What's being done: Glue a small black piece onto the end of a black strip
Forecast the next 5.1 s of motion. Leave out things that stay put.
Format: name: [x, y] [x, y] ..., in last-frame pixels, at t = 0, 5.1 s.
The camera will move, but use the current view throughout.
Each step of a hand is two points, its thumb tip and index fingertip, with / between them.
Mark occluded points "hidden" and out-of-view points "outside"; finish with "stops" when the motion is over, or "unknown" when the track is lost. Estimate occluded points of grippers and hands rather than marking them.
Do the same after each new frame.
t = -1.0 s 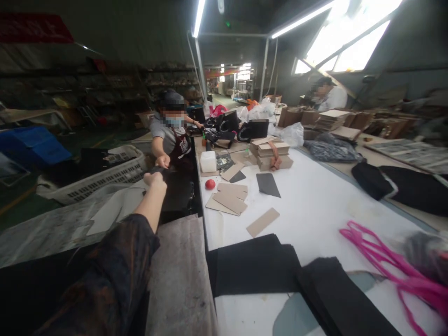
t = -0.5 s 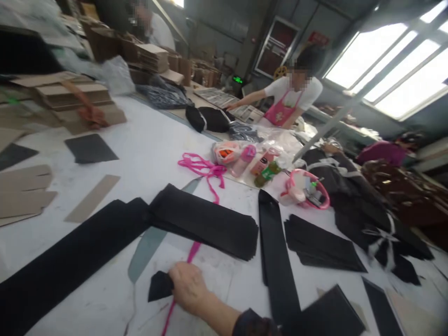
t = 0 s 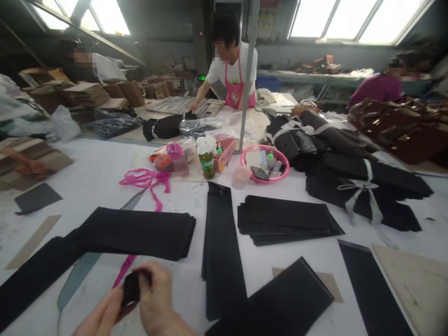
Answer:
small black piece: [133, 286] outside
left hand: [126, 284]/[124, 275] outside
right hand: [143, 278]/[130, 274] outside

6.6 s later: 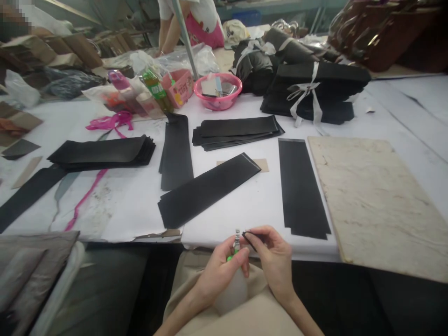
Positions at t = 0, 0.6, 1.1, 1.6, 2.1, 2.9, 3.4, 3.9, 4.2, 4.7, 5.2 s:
small black piece: [247, 240] [250, 249] [258, 232] [261, 231] [261, 231] [263, 231] [261, 231] [259, 229] stops
left hand: [248, 248]/[251, 255] [249, 246]/[251, 262] [255, 275]/[255, 257] [253, 261]/[256, 254] [259, 254]/[259, 261] [260, 253]/[259, 261] [257, 253]/[257, 259] [255, 255]/[255, 257] [256, 255]/[257, 258] [249, 263]/[252, 261] [257, 267]/[255, 263]
right hand: [248, 233]/[251, 232] [254, 249]/[251, 246] [261, 227]/[258, 225] [266, 228]/[263, 229] [265, 229]/[261, 230] [267, 228]/[263, 230] [265, 229]/[261, 230] [263, 227]/[260, 229] stops

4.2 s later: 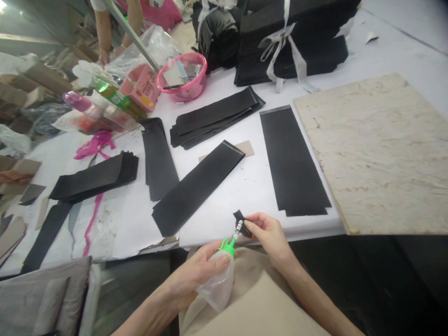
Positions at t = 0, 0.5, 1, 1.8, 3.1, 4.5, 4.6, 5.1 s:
small black piece: [242, 223] [242, 223] [242, 221] [246, 212] [249, 141] [234, 150] stops
translucent glue bottle with green cap: [218, 278] [216, 284] [219, 284] [220, 249] [185, 154] stops
left hand: [231, 257]/[238, 256] [225, 266]/[236, 259] [233, 270]/[240, 260] [229, 251]/[230, 230] [233, 156]/[238, 149] [229, 159]/[233, 153] stops
right hand: [243, 220]/[244, 221] [243, 220]/[244, 220] [243, 218]/[244, 219] [250, 209]/[250, 204] [250, 141]/[251, 140] [238, 154]/[236, 155] stops

